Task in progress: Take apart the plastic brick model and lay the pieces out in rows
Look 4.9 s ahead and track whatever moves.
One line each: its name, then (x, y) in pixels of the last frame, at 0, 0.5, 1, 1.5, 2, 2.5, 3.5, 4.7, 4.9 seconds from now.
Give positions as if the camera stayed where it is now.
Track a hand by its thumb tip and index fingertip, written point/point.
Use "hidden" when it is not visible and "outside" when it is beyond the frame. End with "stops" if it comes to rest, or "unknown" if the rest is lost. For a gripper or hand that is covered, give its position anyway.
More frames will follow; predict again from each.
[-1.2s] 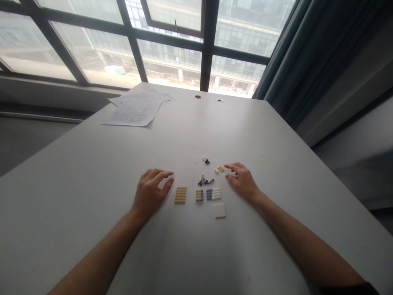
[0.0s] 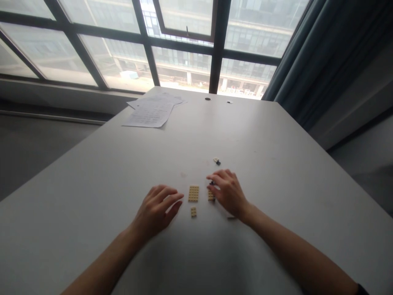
black brick with pin: (211, 183) (211, 183) (211, 183) (211, 183) (211, 183) (211, 183) (211, 183) (208, 174) (205, 210)
black brick with pin: (217, 182) (217, 182) (217, 182) (217, 182) (217, 182) (217, 182) (217, 182) (221, 181) (216, 213)
left hand: (177, 201)/(183, 197) (182, 212)/(189, 213) (185, 215)/(193, 214) (185, 216)/(192, 214) (184, 217)/(192, 215) (184, 217)/(191, 216) (187, 202)/(192, 198) (208, 179)/(210, 178) (206, 210)/(208, 207)
right hand: (207, 188)/(205, 181) (213, 176)/(213, 178) (213, 175)/(214, 177) (212, 175)/(213, 176) (198, 212)/(199, 213) (198, 215)/(201, 215) (231, 183)/(228, 179) (223, 182)/(217, 183) (218, 212)/(214, 210)

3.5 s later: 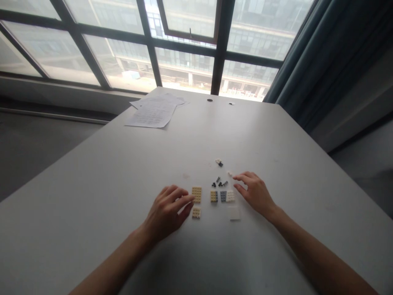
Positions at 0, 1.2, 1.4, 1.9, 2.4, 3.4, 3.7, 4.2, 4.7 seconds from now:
black brick with pin: (214, 185) (213, 176) (208, 211) (208, 214) (210, 213) (214, 212) stops
black brick with pin: (220, 184) (225, 183) (220, 215) (215, 215) (213, 213) (217, 213) stops
left hand: (191, 203)/(196, 199) (213, 180)/(214, 179) (210, 212)/(212, 209) (208, 217)/(209, 215) (208, 214)/(210, 214) (214, 215)/(215, 213) (212, 195)/(212, 189) (217, 177)/(219, 179) (219, 179)/(214, 177)
right hand: (234, 184)/(231, 180) (227, 184)/(221, 185) (222, 214)/(218, 212) (216, 218)/(216, 218) (214, 214)/(214, 215) (220, 215)/(218, 214) (232, 186)/(232, 185) (227, 181)/(228, 181) (227, 178)/(228, 178)

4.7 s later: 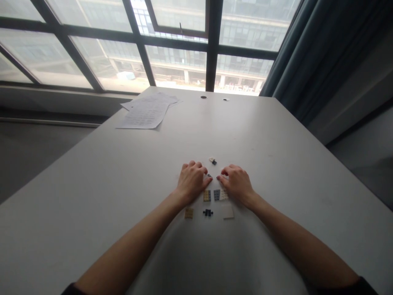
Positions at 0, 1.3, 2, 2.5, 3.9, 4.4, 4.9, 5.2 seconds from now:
black clip brick: (214, 162) (214, 162) (214, 162) (214, 162) (218, 211) stops
small gray brick: (210, 176) (214, 181) stops
left hand: (212, 178)/(207, 176) (212, 178)/(214, 180) (208, 176)/(212, 174) (214, 161)/(216, 162) (201, 220)/(206, 215) (204, 228)/(210, 217) (204, 228)/(211, 216) (200, 216)/(204, 206)
right hand: (220, 176)/(222, 176) (218, 179)/(215, 180) (224, 175)/(220, 174) (230, 174)/(226, 171) (220, 214)/(218, 210) (217, 214)/(214, 210) (210, 213)/(210, 213) (225, 191)/(222, 187)

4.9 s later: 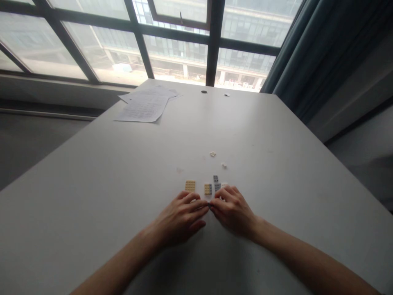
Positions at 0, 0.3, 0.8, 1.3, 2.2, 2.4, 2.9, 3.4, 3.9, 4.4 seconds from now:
small white brick: (223, 166) (223, 166) (223, 165) (226, 176) (224, 179) stops
small cream piece: (212, 153) (212, 153) (213, 154) (212, 158) (214, 166) (215, 167) (222, 172) (224, 173) (224, 173) (239, 171)
left hand: (205, 221)/(211, 209) (201, 209)/(205, 199) (213, 157)/(211, 152) (212, 159)/(212, 158) (210, 165)/(211, 161) (201, 164)/(201, 162) (171, 178)/(172, 177) (171, 179)/(173, 178) (173, 181)/(174, 179) (173, 184)/(176, 182)
right hand: (211, 206)/(211, 206) (226, 185)/(223, 181) (227, 167)/(221, 166) (228, 175)/(224, 176) (219, 167)/(215, 164) (218, 166)/(216, 166) (224, 172)/(223, 172) (230, 169)/(228, 168) (239, 181)/(231, 176) (247, 179)/(237, 173)

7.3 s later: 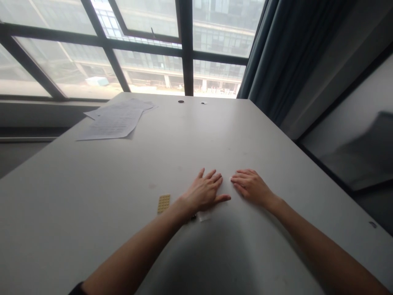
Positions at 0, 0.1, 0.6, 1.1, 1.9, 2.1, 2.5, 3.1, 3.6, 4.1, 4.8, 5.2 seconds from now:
large tan studded plate: (164, 204) (164, 204) (165, 204) (166, 204) (224, 187) stops
smooth white square tile: (204, 216) (204, 216) (204, 216) (204, 216) (204, 216) (204, 216) (204, 216) (227, 216) (256, 206) stops
black brick with pin: (183, 219) (183, 219) (183, 219) (183, 219) (183, 219) (183, 219) (183, 219) (183, 219) (183, 219) (207, 220) (240, 220) (240, 213)
black brick with pin: (187, 219) (187, 219) (187, 219) (187, 219) (187, 219) (187, 219) (187, 219) (187, 219) (187, 219) hidden hidden (244, 212)
black clip brick: (194, 215) (194, 215) (194, 215) (194, 215) (194, 215) (194, 215) (194, 215) (194, 215) (194, 215) (194, 215) (253, 225) (251, 221)
left hand: (230, 199)/(225, 180) (235, 197)/(229, 179) (210, 192)/(208, 167) (159, 257)/(168, 208) (239, 227)/(232, 191) (235, 225)/(229, 187) (160, 272)/(166, 213) (190, 228)/(189, 194) (253, 261)/(240, 209) (186, 257)/(190, 215) (247, 278)/(244, 226) (256, 249)/(247, 209)
right hand: (235, 184)/(229, 181) (236, 183)/(230, 180) (234, 186)/(229, 180) (181, 234)/(178, 206) (236, 212)/(230, 195) (237, 212)/(231, 194) (213, 245)/(211, 213) (224, 256)/(222, 219) (257, 232)/(252, 207) (212, 245)/(206, 216) (259, 245)/(251, 230) (252, 234)/(246, 219)

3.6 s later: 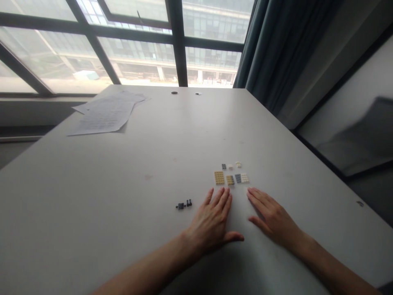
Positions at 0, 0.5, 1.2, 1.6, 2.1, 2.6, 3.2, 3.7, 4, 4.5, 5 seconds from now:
large tan studded plate: (219, 177) (219, 177) (219, 177) (219, 177) (219, 177) (219, 177) (219, 177) (219, 177) (219, 177) (219, 177) (203, 172)
small tan studded plate: (225, 195) (225, 195) (225, 195) (225, 195) (225, 195) (225, 195) (225, 195) (225, 195) (225, 195) (217, 187) (210, 181)
black brick with pin: (179, 206) (203, 206) (234, 206) (234, 200) (234, 192) (234, 192) (234, 192) (234, 192) (234, 192) hidden hidden
black brick with pin: (182, 206) hidden hidden (239, 198) (237, 193) (237, 193) (237, 193) (237, 193) (237, 193) hidden hidden
black clip brick: (189, 202) (189, 202) (246, 210) (245, 206) (243, 201) (243, 201) (243, 201) (243, 201) (243, 201) hidden hidden
left hand: (246, 241)/(234, 196) (183, 241)/(185, 203) (240, 256)/(238, 211) (249, 230)/(241, 195) (171, 208)/(171, 184) (112, 209)/(113, 206) (111, 208)/(111, 205) unknown
right hand: (250, 216)/(246, 194) (207, 229)/(201, 203) (252, 227)/(244, 214) (245, 217)/(239, 204) (254, 210)/(249, 204) (246, 194)/(244, 194) (250, 193)/(247, 191) (262, 238)/(255, 175) (203, 287)/(183, 223) (207, 231)/(207, 196) (202, 190)/(202, 165)

